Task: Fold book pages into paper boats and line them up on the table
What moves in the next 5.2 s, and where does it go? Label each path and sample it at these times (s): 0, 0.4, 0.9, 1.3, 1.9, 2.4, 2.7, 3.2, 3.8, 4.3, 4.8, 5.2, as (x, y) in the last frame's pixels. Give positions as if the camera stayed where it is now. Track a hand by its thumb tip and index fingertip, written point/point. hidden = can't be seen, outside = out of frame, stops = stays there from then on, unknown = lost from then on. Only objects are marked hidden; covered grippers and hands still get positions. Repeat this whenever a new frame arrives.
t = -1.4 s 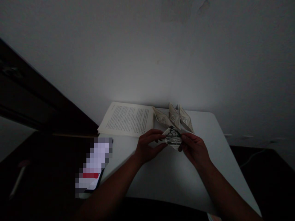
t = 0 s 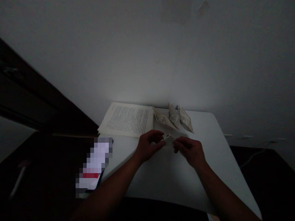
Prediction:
book page being folded into a paper boat: (169, 139) (169, 143) (169, 143) (170, 143) (173, 150) stops
left hand: (165, 143)/(163, 136) (166, 142)/(165, 143) (166, 143)/(167, 145) (168, 144)/(169, 144) (170, 147)/(170, 147) (172, 149)/(171, 149) (171, 148)/(171, 150) (170, 149)/(169, 154) (170, 146)/(167, 153) (170, 149)/(167, 157) (170, 146)/(169, 152) (171, 146)/(170, 150)

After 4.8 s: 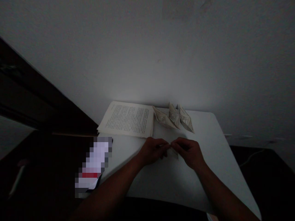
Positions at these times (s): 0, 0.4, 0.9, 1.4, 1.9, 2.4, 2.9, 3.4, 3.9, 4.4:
book page being folded into a paper boat: (173, 151) (173, 150) (174, 150) (173, 148) (169, 145) (168, 144) (169, 144) (169, 145) (169, 144) (169, 141)
left hand: (170, 146)/(169, 151) (171, 146)/(171, 149) (170, 144)/(170, 150) (170, 142)/(169, 151) (167, 142)/(167, 145) (166, 142)/(166, 144) (168, 145)/(169, 146) (168, 142)/(167, 144) (169, 145)/(169, 146) (170, 141)/(167, 151)

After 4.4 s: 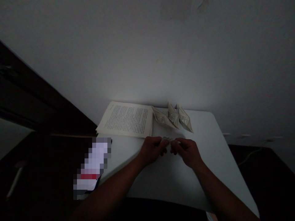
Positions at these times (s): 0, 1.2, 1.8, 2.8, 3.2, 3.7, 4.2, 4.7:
book page being folded into a paper boat: (169, 141) (175, 140) (177, 142) (169, 147) (169, 142) (168, 145) (168, 145) (169, 140)
left hand: (169, 141)/(166, 151) (169, 144)/(163, 155) (172, 147)/(169, 158) (168, 142)/(165, 152) (166, 140)/(159, 149) (170, 146)/(165, 156) (168, 144)/(166, 155) (167, 147)/(172, 138)
right hand: (173, 143)/(173, 151) (174, 142)/(174, 148) (173, 144)/(173, 155) (172, 143)/(172, 154) (175, 141)/(174, 154) (173, 142)/(174, 154) (174, 141)/(175, 153) (174, 139)/(172, 144)

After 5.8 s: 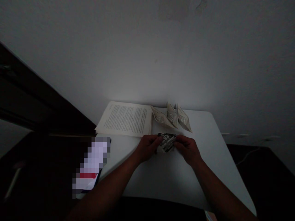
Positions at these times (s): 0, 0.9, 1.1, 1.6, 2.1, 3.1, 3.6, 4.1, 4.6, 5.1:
book page being folded into a paper boat: (167, 142) (167, 142) (166, 146) (165, 149) (166, 149) (168, 148) (168, 140) (169, 134) (169, 135) (170, 141)
left hand: (162, 138)/(161, 147) (164, 143)/(163, 144) (167, 145)/(165, 147) (166, 142)/(164, 146) (166, 142)/(163, 146) (161, 137)/(159, 142) (154, 133)/(152, 136) (148, 129)/(147, 131) (150, 131)/(149, 134) (154, 135)/(152, 137)
right hand: (173, 144)/(172, 144) (176, 137)/(172, 138) (170, 143)/(168, 142) (169, 144)/(168, 146) (170, 142)/(168, 145) (176, 138)/(174, 138) (183, 134)/(183, 134) (190, 132)/(189, 133) (188, 131)/(188, 133) (186, 139)/(186, 141)

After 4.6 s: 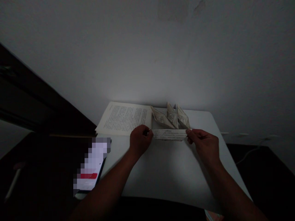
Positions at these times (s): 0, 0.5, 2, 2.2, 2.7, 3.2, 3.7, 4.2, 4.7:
book page being folded into a paper boat: (169, 134) (170, 141) (172, 143) (172, 145) (172, 149) (172, 150) (173, 151) (172, 148) (169, 146)
left hand: (150, 131)/(149, 134) (154, 135)/(152, 137) (166, 150)/(169, 140) (165, 148)/(167, 143) (166, 152)/(167, 151) (168, 153)/(169, 152) (172, 154)/(171, 153) (170, 150)/(169, 150) (167, 148)/(167, 148)
right hand: (188, 131)/(188, 133) (186, 138)/(186, 141) (179, 149)/(177, 140) (178, 148)/(176, 142) (173, 151)/(172, 150) (173, 153)/(173, 154) (173, 155)/(173, 155) (173, 151)/(173, 149) (170, 148)/(169, 149)

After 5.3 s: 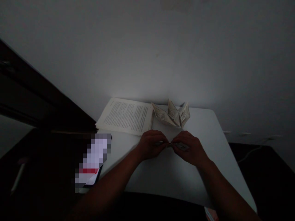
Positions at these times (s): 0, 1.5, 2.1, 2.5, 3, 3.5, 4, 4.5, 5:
left hand: (168, 145)/(167, 145) (166, 146)/(166, 144) (166, 146)/(166, 144) (168, 146)/(167, 145) (168, 145)/(168, 144) (167, 145)/(166, 143) (168, 147)/(166, 145) (167, 147)/(166, 145) (167, 144)/(166, 134)

